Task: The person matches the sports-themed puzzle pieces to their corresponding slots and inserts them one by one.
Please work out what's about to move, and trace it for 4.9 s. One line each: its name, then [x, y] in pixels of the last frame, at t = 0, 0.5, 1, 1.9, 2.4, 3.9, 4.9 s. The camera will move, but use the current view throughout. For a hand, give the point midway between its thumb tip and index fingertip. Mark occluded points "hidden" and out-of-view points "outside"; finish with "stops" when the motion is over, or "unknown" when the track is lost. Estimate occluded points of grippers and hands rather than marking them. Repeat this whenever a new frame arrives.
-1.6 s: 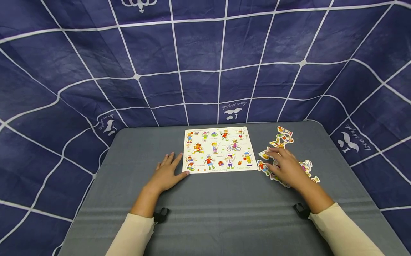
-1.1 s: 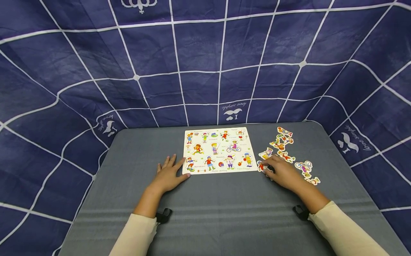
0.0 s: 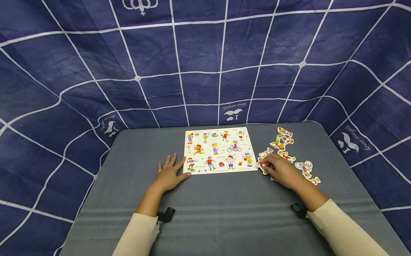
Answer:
red-shirted skater puzzle piece: [263, 166] [251, 163] [235, 161] [211, 162] stops
right hand: [263, 168] [251, 165] [234, 163] [210, 163] [209, 165] [250, 158] [276, 163]

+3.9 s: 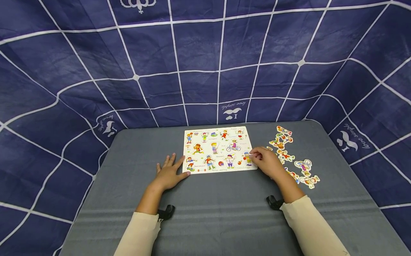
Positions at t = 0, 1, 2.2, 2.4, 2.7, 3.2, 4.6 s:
purple-capped child puzzle piece: hidden [278, 163] [277, 159] [274, 158] [266, 158] [253, 159] [229, 160]
right hand: [250, 157] [276, 162] [278, 158] [275, 158] [267, 157] [253, 158] [228, 162]

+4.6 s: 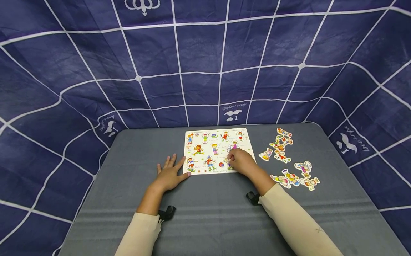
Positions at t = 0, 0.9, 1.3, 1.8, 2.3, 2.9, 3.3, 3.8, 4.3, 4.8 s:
blond child puzzle piece: [266, 154] [266, 154] [266, 154] [266, 154] [266, 154] [266, 155] [266, 155] [263, 152] [255, 149] [245, 149]
right hand: [229, 163] [231, 159] [241, 154] [256, 150] [267, 151] [267, 155] [267, 155] [264, 152] [255, 152] [244, 151]

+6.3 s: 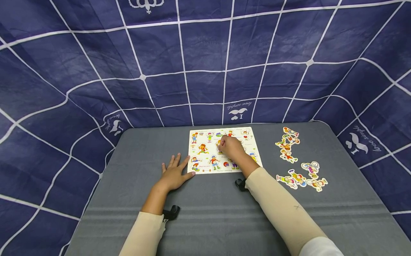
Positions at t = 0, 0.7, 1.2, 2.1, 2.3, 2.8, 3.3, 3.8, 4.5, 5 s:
right hand: [218, 147] [217, 150] [218, 148] [234, 142] [240, 144] [262, 154] [277, 168] [285, 181] [287, 182] [284, 179]

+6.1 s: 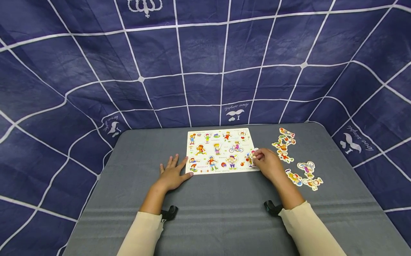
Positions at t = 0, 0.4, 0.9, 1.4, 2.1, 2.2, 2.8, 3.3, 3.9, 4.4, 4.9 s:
green-shirted child puzzle piece: [254, 157] [240, 151] [228, 144] [218, 137] [208, 137] stops
right hand: [254, 159] [239, 151] [227, 144] [216, 137] [207, 136] [207, 137] [205, 138] [205, 138] [205, 135] [213, 135] [228, 141]

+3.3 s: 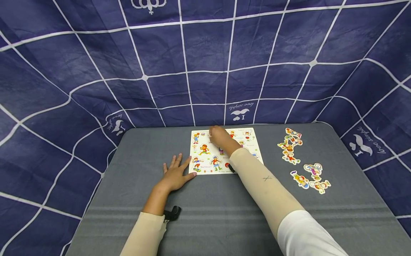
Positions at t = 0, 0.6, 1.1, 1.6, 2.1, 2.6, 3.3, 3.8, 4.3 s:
right hand: [209, 138] [209, 135] [217, 135] [232, 141] [252, 149] [271, 158] [301, 178] [302, 183] [301, 183]

